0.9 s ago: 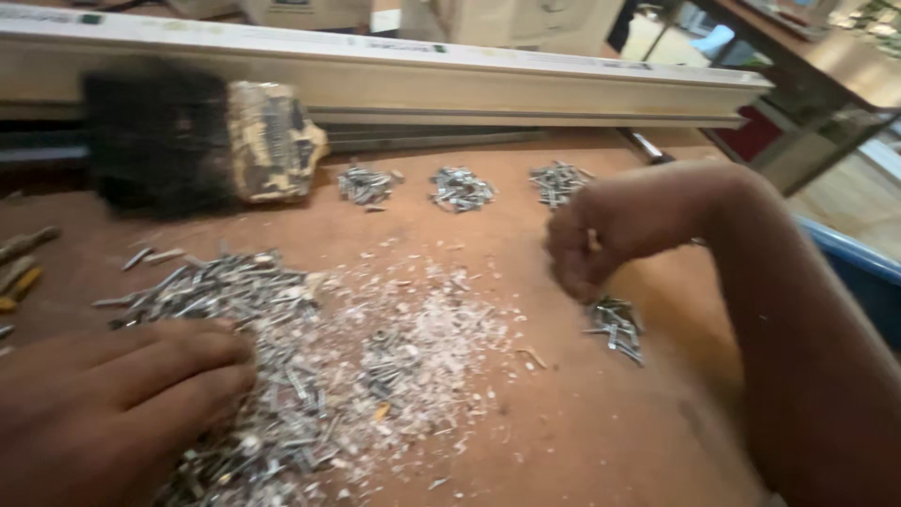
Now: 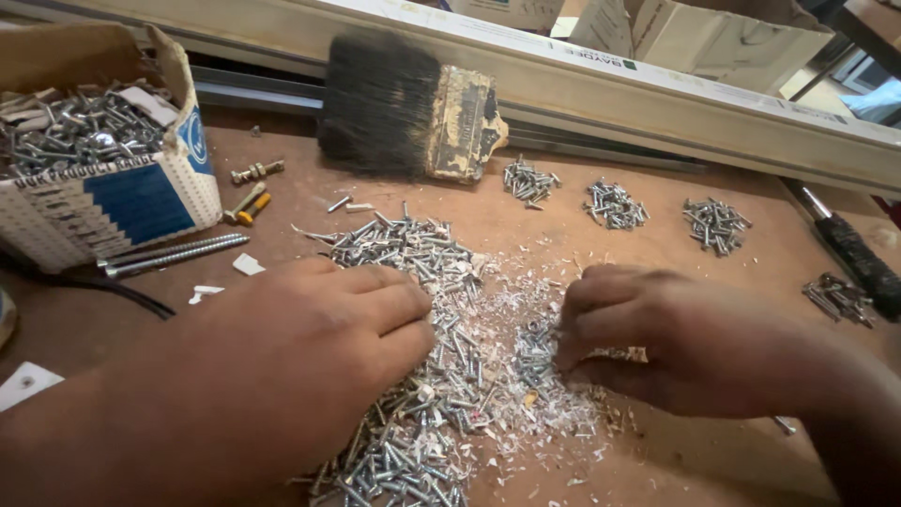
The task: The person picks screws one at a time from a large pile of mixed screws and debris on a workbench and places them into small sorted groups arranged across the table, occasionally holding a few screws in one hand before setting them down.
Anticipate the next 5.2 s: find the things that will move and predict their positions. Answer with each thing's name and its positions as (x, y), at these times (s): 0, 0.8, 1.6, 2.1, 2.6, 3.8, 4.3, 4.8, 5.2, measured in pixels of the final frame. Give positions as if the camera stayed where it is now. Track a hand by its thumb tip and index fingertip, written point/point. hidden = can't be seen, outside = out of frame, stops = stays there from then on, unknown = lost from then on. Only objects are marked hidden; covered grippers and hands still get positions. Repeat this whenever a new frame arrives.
small bunch of silver screws: (535, 353) (535, 353) (601, 333) (615, 334) (598, 353) (602, 346) (592, 344) (601, 337) (612, 349)
left hand: (368, 396)/(396, 362) (368, 403)/(393, 366) (375, 393)/(415, 352) (373, 391)/(413, 354) (373, 390)/(421, 346) (369, 394)/(411, 354) (367, 398)/(418, 349) (365, 400)/(405, 359) (368, 397)/(410, 353)
right hand: (582, 378)/(572, 371) (560, 325)/(564, 314) (551, 361)/(551, 354) (575, 355)/(574, 349) (560, 388)/(570, 382) (547, 373)/(532, 359) (567, 363)/(558, 348) (585, 362)/(585, 343) (598, 390)/(596, 350)

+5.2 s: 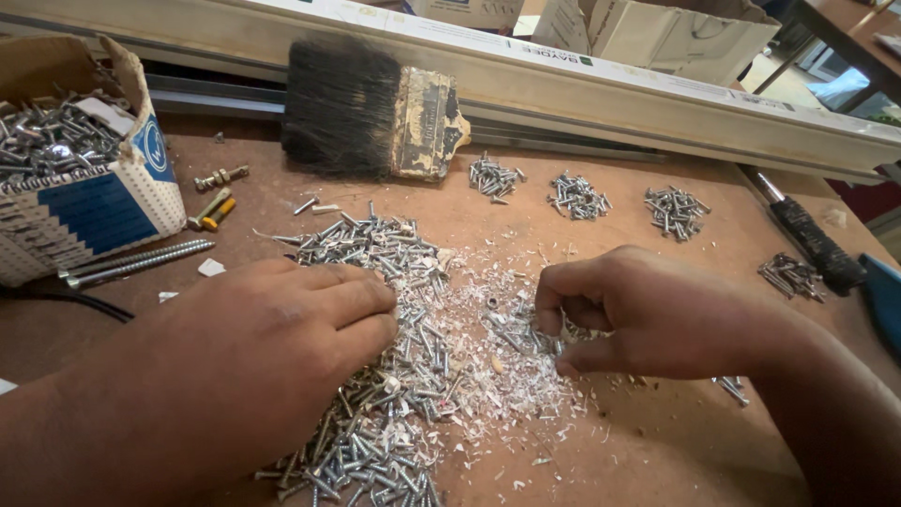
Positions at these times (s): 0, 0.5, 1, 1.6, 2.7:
small bunch of silver screws: (570, 331) (670, 257) (711, 209) (684, 205) hidden
left hand: (333, 387)/(373, 343) (323, 382)/(370, 338) (325, 378)/(365, 329) (331, 397)/(369, 329) (325, 387)/(354, 354)
right hand: (556, 370)/(555, 333) (669, 270)/(665, 270) (729, 213)/(720, 201) (696, 200)/(691, 184) (529, 348)/(511, 330)

